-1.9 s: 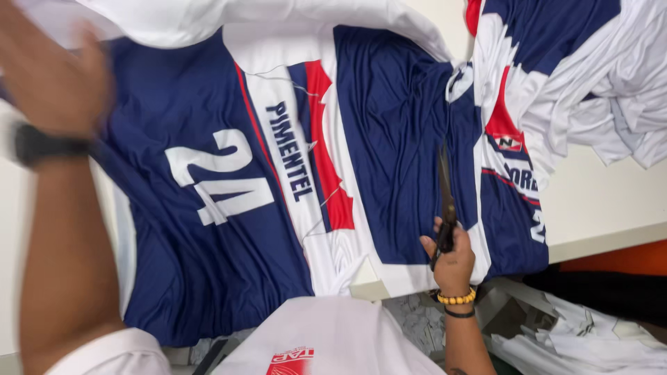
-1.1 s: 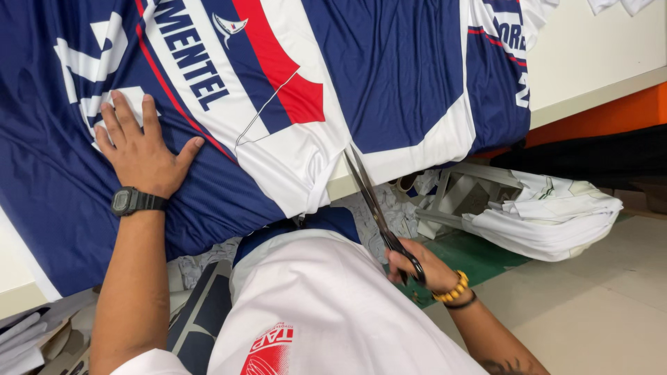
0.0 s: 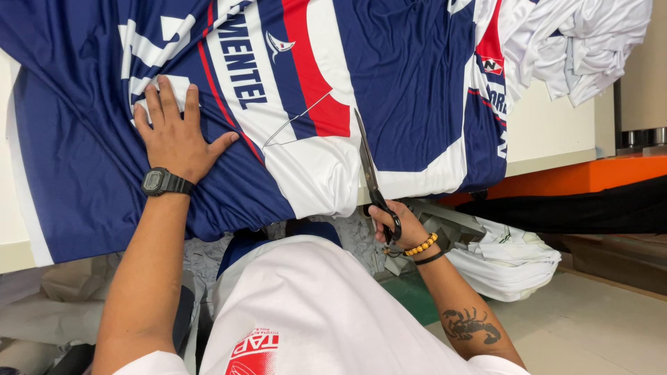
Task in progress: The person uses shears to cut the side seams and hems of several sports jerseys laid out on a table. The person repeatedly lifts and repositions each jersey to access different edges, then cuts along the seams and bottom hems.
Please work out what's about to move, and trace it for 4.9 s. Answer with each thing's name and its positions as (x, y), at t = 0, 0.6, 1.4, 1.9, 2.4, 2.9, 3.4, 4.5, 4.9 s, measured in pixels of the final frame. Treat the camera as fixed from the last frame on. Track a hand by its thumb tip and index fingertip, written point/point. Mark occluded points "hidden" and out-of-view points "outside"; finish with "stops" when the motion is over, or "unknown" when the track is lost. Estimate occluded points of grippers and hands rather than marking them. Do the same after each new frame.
black-handled fabric shears: (373, 187) (372, 165) (363, 151) (359, 118) (358, 117) (409, 85) (450, 188) (349, 188) (345, 164)
navy and white PIMENTEL 24 jersey panel: (188, 104) (187, 92) (181, 76) (175, 38) (173, 30) (157, 60) (169, 102) (141, 108) (143, 104)
navy and white jersey fabric sheet with numbers 25 and 30: (469, 83) (469, 83) (469, 83) (469, 83) (469, 83) (453, 68) (472, 78) stops
left hand: (237, 137)/(190, 87) (238, 140)/(192, 88) (239, 141)/(195, 93) (241, 136)/(196, 86) (235, 141)/(192, 88) (254, 112)/(225, 61) (263, 181)/(237, 128) (226, 140)/(175, 82) (226, 140)/(176, 81)
right hand: (374, 207)/(377, 221) (378, 178)/(374, 196) (368, 162)/(367, 183) (357, 126)/(361, 150) (360, 131)/(365, 158) (405, 118)/(425, 109) (429, 221)/(442, 221) (345, 212)/(352, 223) (345, 178)/(347, 198)

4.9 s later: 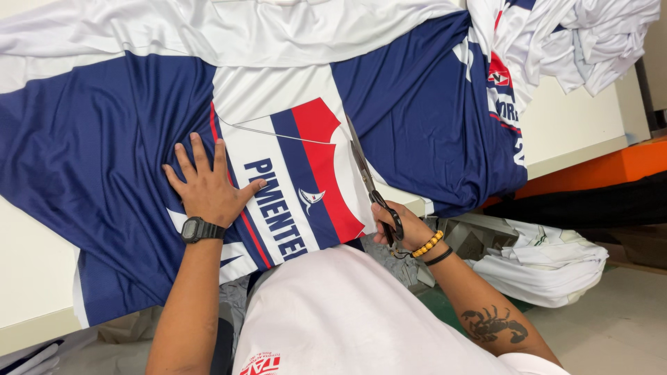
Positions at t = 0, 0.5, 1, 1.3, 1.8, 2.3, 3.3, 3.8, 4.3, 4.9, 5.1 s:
black-handled fabric shears: (372, 191) (370, 182) (365, 159) (363, 154) (385, 172) (352, 157) (413, 231) (417, 276) (392, 254) (370, 235) (361, 227)
navy and white PIMENTEL 24 jersey panel: (193, 167) (192, 162) (194, 158) (195, 161) (186, 156) (203, 182) (242, 251) (243, 256) (240, 263) (233, 266) (232, 257)
left hand: (264, 185)/(217, 141) (265, 182)/(218, 138) (268, 183)/(221, 140) (269, 186)/(223, 141) (266, 183)/(219, 139) (273, 227)/(233, 194) (315, 127)/(304, 102) (295, 165)/(259, 126) (286, 168)/(250, 129) stops
right hand: (375, 203)/(379, 221) (369, 198)/(376, 214) (372, 172)/(373, 190) (369, 170)/(373, 185) (391, 197)/(402, 196) (364, 193)/(388, 168) (414, 274)/(410, 255) (436, 317)/(435, 313) (403, 282)/(408, 287) (380, 255)/(384, 268) (364, 249)/(376, 259)

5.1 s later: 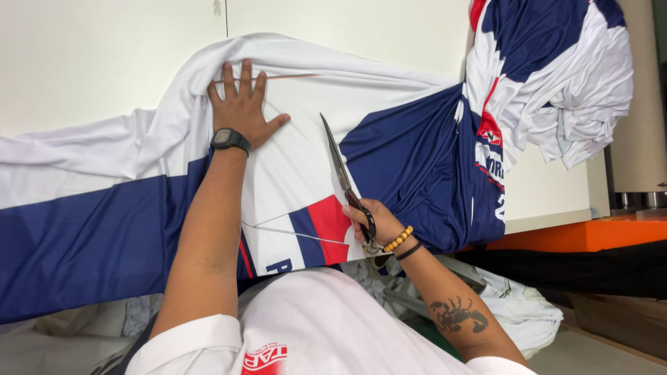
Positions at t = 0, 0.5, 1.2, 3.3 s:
black-handled fabric shears: (346, 185) (339, 164) (323, 116) outside
navy and white PIMENTEL 24 jersey panel: (219, 187) (203, 189) (191, 165) (207, 195)
left hand: (288, 119)/(263, 74) (288, 135)/(263, 81) (287, 156)/(271, 93) outside
right hand: (345, 206)/(354, 220) (341, 176)/(346, 194) (328, 126)/(332, 148) outside

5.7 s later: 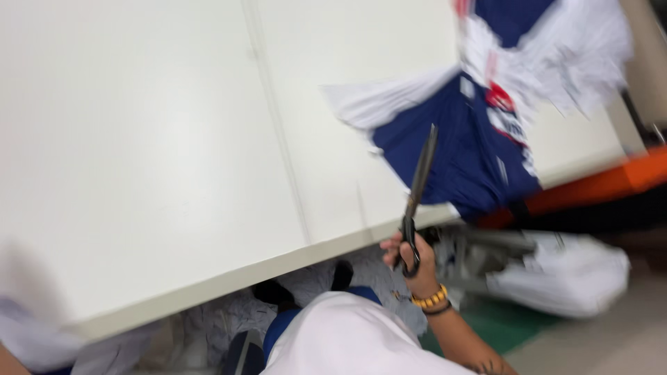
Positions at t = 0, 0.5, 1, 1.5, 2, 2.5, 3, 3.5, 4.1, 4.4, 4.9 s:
black-handled fabric shears: (415, 203) (543, 254) (539, 250) (552, 226) (604, 212) (480, 190) (511, 133) (515, 258) (491, 223) (503, 233) (502, 236)
navy and white jersey fabric sheet with numbers 25 and 30: (490, 104) (535, 127) (526, 123) (492, 110) (477, 100) (451, 100) (377, 69) (409, 113) (419, 141) (427, 146) (427, 145)
right hand: (406, 246)/(395, 240) (523, 279)/(507, 275) (499, 247)/(511, 248) (512, 235)/(519, 236) (566, 231)/(573, 230) (473, 214)/(471, 215) (498, 167)/(507, 162) (539, 287)/(516, 286) (508, 249)/(513, 252) (527, 252)/(514, 259) (520, 255)/(518, 260)

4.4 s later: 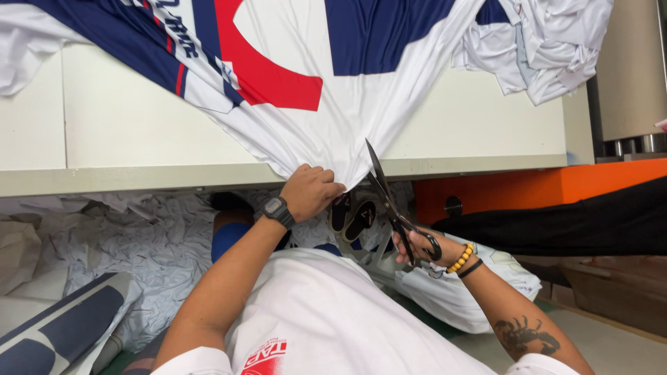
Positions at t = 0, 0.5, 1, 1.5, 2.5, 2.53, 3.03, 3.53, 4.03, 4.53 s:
black-handled fabric shears: (392, 208) (391, 212) (371, 174) (360, 149) (337, 89) (336, 91) (341, 70) (339, 54) (333, 41) (355, 83)
navy and white jersey fabric sheet with numbers 25 and 30: (287, 52) (286, 50) (280, 34) (281, 19) outside outside outside outside outside outside
left hand: (337, 197)/(339, 194) (339, 199)/(342, 197) (338, 199)/(343, 195) (338, 201)/(343, 196) (330, 204)/(338, 197) (331, 204)/(339, 197) (324, 212)/(330, 205) (313, 223)/(320, 214) (290, 240)/(296, 232) (10, 177)/(15, 170)
right hand: (408, 234)/(398, 242) (400, 237)/(403, 245) (377, 197)/(380, 211) (364, 165)/(367, 186) (326, 92)/(327, 119) (325, 89)/(326, 116) (329, 66)/(325, 93) (328, 52)/(336, 84) (323, 43)/(336, 73) (353, 114)/(369, 127)

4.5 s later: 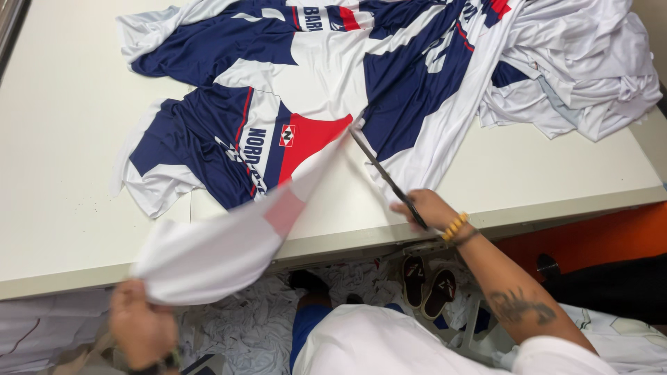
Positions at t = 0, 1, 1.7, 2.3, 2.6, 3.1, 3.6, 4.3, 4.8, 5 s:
black-handled fabric shears: (389, 179) (532, 267) (406, 284) (401, 272) (385, 248) (372, 217) (373, 197) (421, 201) (530, 250) (498, 287)
navy and white jersey fabric sheet with numbers 25 and 30: (323, 104) (345, 160) (332, 174) (326, 181) (323, 175) (326, 156) (324, 153) (326, 165) (336, 191) (338, 202)
left hand: (136, 288)/(139, 282) (252, 254)/(233, 226) (256, 242)/(215, 226) (262, 244)/(224, 215) (265, 250)/(226, 217) (284, 161)/(258, 124) (269, 161)/(233, 135) (263, 166)/(228, 138) (267, 244)/(241, 200) (285, 243)/(263, 196)
right hand: (390, 206)/(407, 215) (516, 299)/(520, 297) (412, 307)/(418, 320) (405, 295)/(407, 308) (381, 264)/(386, 279) (368, 229)/(370, 248) (369, 202)/(375, 226) (424, 232)/(442, 231) (519, 280)/(537, 277) (483, 324)/(489, 325)

